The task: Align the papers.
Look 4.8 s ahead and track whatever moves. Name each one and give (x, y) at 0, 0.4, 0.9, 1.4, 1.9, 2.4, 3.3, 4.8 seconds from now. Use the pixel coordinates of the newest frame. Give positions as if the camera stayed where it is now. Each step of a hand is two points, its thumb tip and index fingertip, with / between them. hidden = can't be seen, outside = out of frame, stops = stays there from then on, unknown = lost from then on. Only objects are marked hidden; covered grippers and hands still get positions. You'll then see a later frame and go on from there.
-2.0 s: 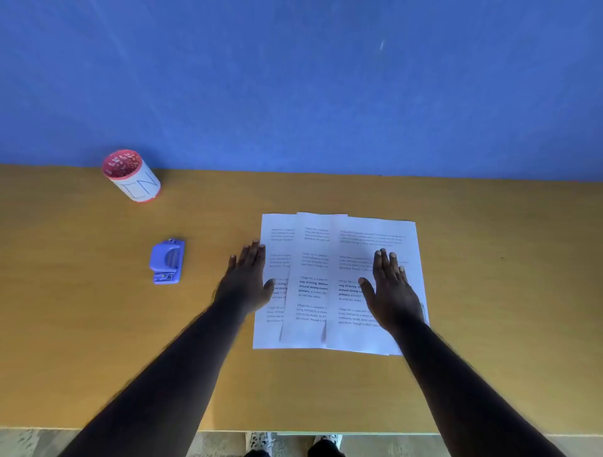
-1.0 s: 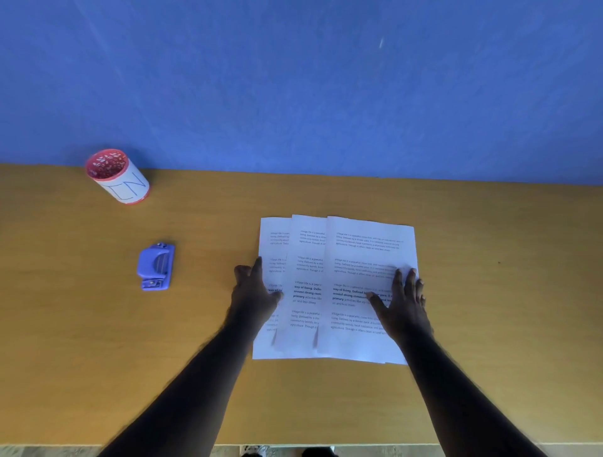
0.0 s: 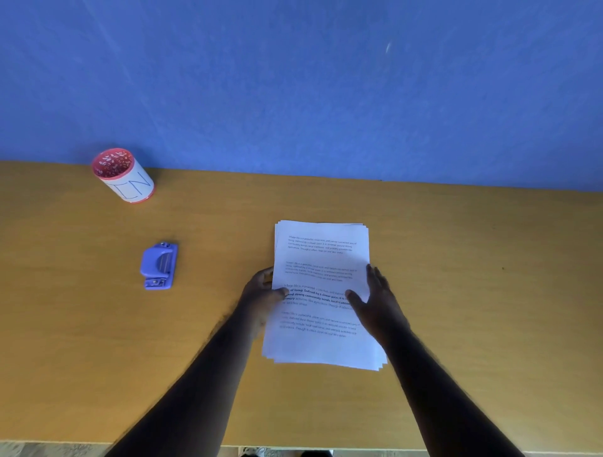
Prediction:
stack of printed white paper: (323, 292) (322, 291) (328, 267) (326, 230) (329, 238) (315, 223) (314, 238) (335, 233)
left hand: (287, 292)/(281, 272) (288, 285)/(289, 267) (287, 266)/(288, 256) (286, 235)/(288, 211) (293, 245)/(295, 226) (278, 227)/(283, 225) (250, 233)/(254, 219) (254, 248)/(268, 236)
right hand: (349, 291)/(368, 264) (364, 290)/(355, 292) (364, 280)/(357, 273) (361, 255)/(361, 241) (353, 258)/(355, 241) (355, 249)/(375, 223) (384, 252)/(376, 239) (366, 254)/(360, 241)

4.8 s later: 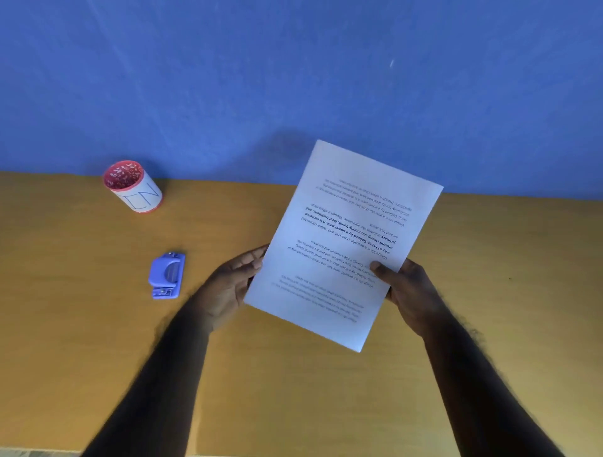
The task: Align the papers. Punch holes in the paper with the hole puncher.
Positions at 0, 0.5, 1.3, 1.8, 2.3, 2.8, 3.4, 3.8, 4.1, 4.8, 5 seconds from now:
stack of printed white paper: (341, 245) (325, 249) (291, 228) (330, 243) (322, 257) (320, 265) (311, 259) (310, 278) (301, 281) stops
purple hole puncher: (168, 275) (168, 275) (168, 275) (168, 275) (168, 275) (168, 275) (168, 275) (168, 275) (165, 275) (222, 275) (231, 275)
left hand: (260, 260)/(275, 247) (289, 252)/(293, 232) (276, 245)/(272, 236) (232, 231)/(249, 223) (258, 259)/(261, 246) (261, 271)/(263, 260) (286, 305)/(277, 288) (189, 287)/(188, 284) (157, 266)/(156, 274) (223, 268)/(223, 274) (231, 268)/(233, 274)
right hand: (372, 265)/(366, 252) (361, 267)/(356, 257) (359, 267)/(351, 268) (391, 271)/(384, 261) (386, 274)/(383, 264) (381, 278)/(381, 273) (347, 273)/(342, 266) (344, 287)/(340, 283) (334, 289)/(330, 286) stops

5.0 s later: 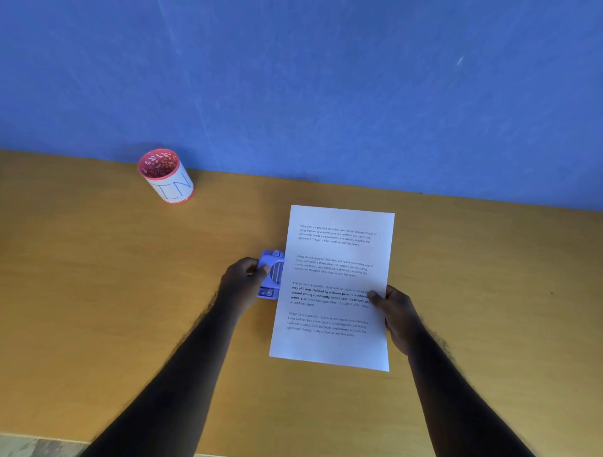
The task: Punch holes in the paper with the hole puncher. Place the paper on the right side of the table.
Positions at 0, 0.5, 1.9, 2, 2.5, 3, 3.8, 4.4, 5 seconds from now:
stack of printed white paper: (334, 284) (333, 285) (334, 286) (334, 287) (334, 288) (334, 288) (420, 222) (410, 250) (501, 273)
purple hole puncher: (270, 274) (282, 275) (276, 275) (270, 273) (212, 267) stops
left hand: (266, 266)/(266, 272) (281, 268)/(279, 272) (277, 269)/(272, 272) (267, 267)/(262, 270) (206, 259)/(201, 262) (204, 262)/(199, 265) (345, 225)/(355, 216) (342, 251)/(351, 242) (427, 257)/(429, 247)
right hand: (369, 295)/(363, 291) (368, 295)/(362, 291) (367, 297)/(361, 293) (368, 297)/(362, 293) (368, 297)/(362, 292) (369, 296)/(362, 293) (451, 249)/(448, 234) (429, 269)/(432, 259) (517, 276)/(515, 271)

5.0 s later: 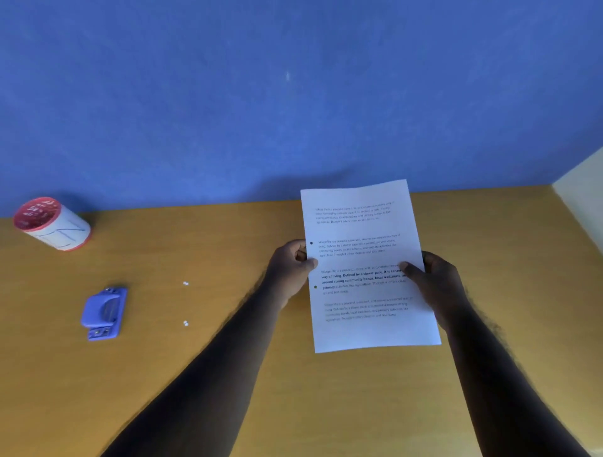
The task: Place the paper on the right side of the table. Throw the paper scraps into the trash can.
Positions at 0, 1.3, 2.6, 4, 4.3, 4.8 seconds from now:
stack of printed white paper: (366, 266) (390, 265) (384, 256) stops
left hand: (313, 261)/(316, 250) (357, 267)/(350, 252) (172, 322)/(176, 311) (182, 342)/(176, 330) (180, 347)/(172, 325) (86, 274)/(91, 275)
right hand: (401, 263)/(401, 259) (395, 277)/(405, 255) (205, 299)/(198, 279) (192, 274)/(195, 274) (187, 280)/(195, 279) (160, 237)/(156, 243)

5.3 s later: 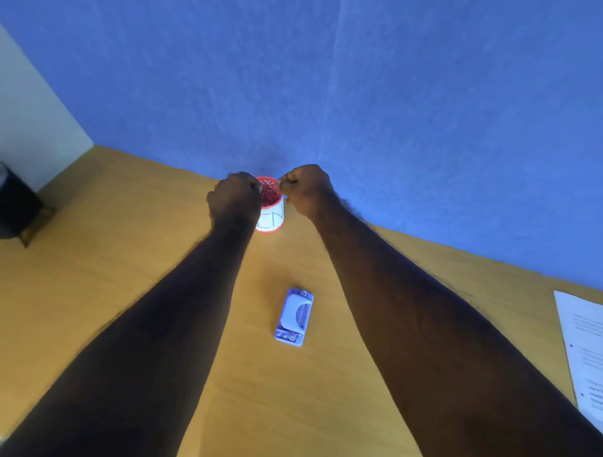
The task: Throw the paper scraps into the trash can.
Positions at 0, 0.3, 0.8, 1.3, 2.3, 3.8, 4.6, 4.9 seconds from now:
left hand: (252, 184)/(253, 184) (248, 189)/(246, 184) (240, 225)/(236, 207) (241, 297)/(231, 272) stops
right hand: (284, 184)/(283, 192) (270, 188)/(274, 188) (328, 208)/(322, 204) (383, 328)/(378, 315) (372, 315)/(377, 309) (376, 316)/(386, 304) (378, 301)/(386, 312) (329, 216)/(339, 229)

